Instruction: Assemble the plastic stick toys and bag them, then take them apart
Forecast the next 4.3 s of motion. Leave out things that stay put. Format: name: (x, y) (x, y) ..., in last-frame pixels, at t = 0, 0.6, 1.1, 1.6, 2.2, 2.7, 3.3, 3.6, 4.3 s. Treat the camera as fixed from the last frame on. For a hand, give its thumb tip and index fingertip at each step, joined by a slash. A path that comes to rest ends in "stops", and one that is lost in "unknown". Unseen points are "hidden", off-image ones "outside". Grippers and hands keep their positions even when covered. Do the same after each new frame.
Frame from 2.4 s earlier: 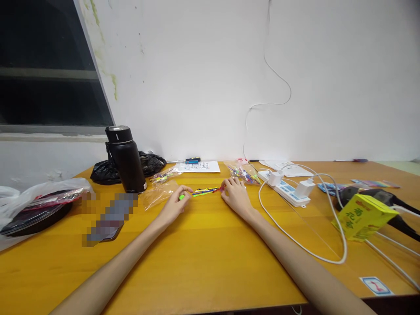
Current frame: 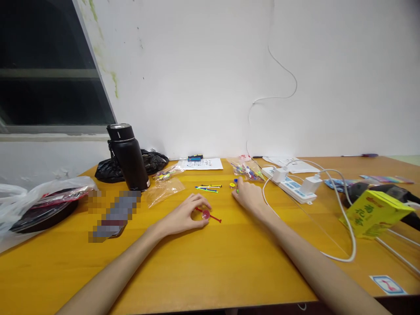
green plastic disc: (232, 189) (246, 191) stops
red plastic disc: (206, 214) (198, 189) (204, 196) (203, 201) (190, 204) (188, 197) stops
red plastic stick: (209, 215) (199, 188) (203, 195) (203, 200) (207, 192) (210, 189) (210, 185) (216, 178) (212, 185)
left hand: (207, 219)/(211, 211) (198, 193)/(200, 188) (205, 199)/(207, 197) (205, 204)/(203, 204) (195, 191)/(194, 199) (203, 195)/(201, 201) (202, 194)/(202, 199) (197, 191)/(200, 198) (197, 198)/(199, 196)
right hand: (237, 188)/(239, 185) (214, 187)/(212, 185) (205, 200)/(200, 192) (205, 196)/(203, 201) (207, 192)/(208, 193) (208, 191)/(209, 190) (207, 193)/(208, 196) (216, 186)/(218, 186) (220, 189)/(218, 188)

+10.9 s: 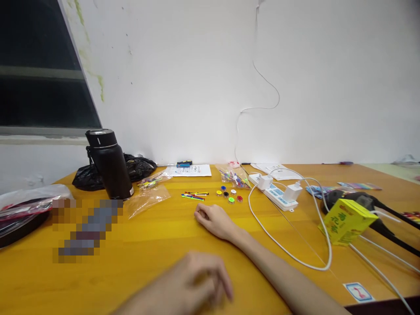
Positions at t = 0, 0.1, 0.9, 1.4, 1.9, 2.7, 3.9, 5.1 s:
black plastic disc: (226, 193) (226, 193) (205, 200) (191, 205) stops
black plastic stick: (202, 193) (202, 193) (202, 193) (202, 193) (202, 193) (207, 193) (195, 205) (188, 205)
right hand: (197, 215)/(199, 218) (202, 211)/(201, 211) (220, 192)/(218, 190) (202, 204)/(196, 201) (209, 201)/(204, 198) (213, 199)/(214, 201) (197, 207)/(197, 207) (197, 211)/(196, 210)

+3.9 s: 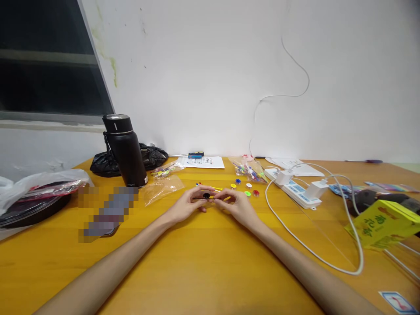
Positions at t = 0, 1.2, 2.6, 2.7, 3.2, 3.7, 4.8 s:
black plastic disc: (206, 196) (206, 197) (207, 190) (208, 191) (202, 189) (155, 211) (152, 217)
black plastic stick: (211, 197) (205, 197) (208, 192) (208, 192) (201, 191) (154, 212) (152, 217)
left hand: (210, 200)/(215, 192) (214, 200)/(218, 198) (209, 195)/(211, 187) (210, 196)/(212, 189) (205, 190)/(206, 191) (161, 210)/(159, 207) (207, 209)/(201, 215)
right hand: (215, 200)/(214, 200) (215, 203)/(213, 203) (212, 204)/(211, 209) (211, 207)/(210, 211) (211, 209)/(210, 213) (211, 209)/(210, 214) (229, 194)/(224, 190)

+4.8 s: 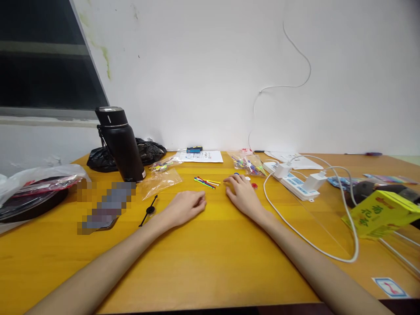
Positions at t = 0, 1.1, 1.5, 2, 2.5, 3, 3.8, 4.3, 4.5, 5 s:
yellow plastic disc: hidden (208, 198) (208, 197) (200, 185) (201, 184) (203, 189) (203, 192) (203, 192) (202, 191) (200, 188)
yellow plastic stick: (211, 182) (211, 182) (211, 182) (216, 170) (207, 185) (202, 189) (202, 192) (201, 192) stops
left hand: (205, 202)/(199, 208) (211, 200)/(210, 198) (211, 200)/(210, 198) (205, 187)/(202, 185) (201, 187)/(201, 181) (205, 193)/(206, 186) (208, 197)/(209, 190) (208, 196)/(207, 189) (208, 195)/(206, 189) (207, 190)/(205, 187)
right hand: (227, 188)/(222, 184) (221, 191)/(216, 186) (224, 190)/(217, 187) (225, 180)/(223, 177) (215, 192)/(212, 191) (215, 195)/(212, 196) (212, 199)/(210, 199) stops

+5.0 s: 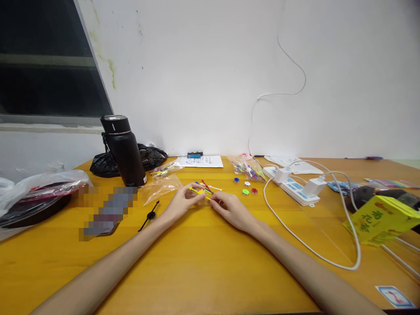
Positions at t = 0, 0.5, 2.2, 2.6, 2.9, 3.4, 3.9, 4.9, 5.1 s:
green plastic disc: (245, 192) (245, 192) (245, 192) (244, 192) (244, 192) (222, 192) (208, 204) (205, 200) (205, 200)
yellow plastic disc: (200, 192) (200, 191) (147, 211) (142, 216) stops
yellow plastic stick: (200, 193) (200, 192) (146, 212) (141, 217) stops
green plastic stick: (204, 188) (204, 188) (204, 188) (204, 188) (204, 188) (204, 188) (204, 188) (204, 188) (213, 199)
left hand: (207, 195)/(205, 192) (204, 190)/(207, 192) (148, 212)/(147, 208) (147, 208)/(143, 213) (156, 206)/(153, 209) (202, 195)/(203, 194) (208, 202)/(210, 201) (208, 199)/(205, 199) (209, 200)/(206, 199)
right hand: (211, 202)/(210, 206) (210, 212)/(205, 214) (215, 208)/(209, 210) (243, 185)/(239, 185) (242, 192)/(238, 191) (221, 195)/(221, 190) (209, 208)/(207, 203) (220, 200)/(214, 195) (218, 200)/(217, 199)

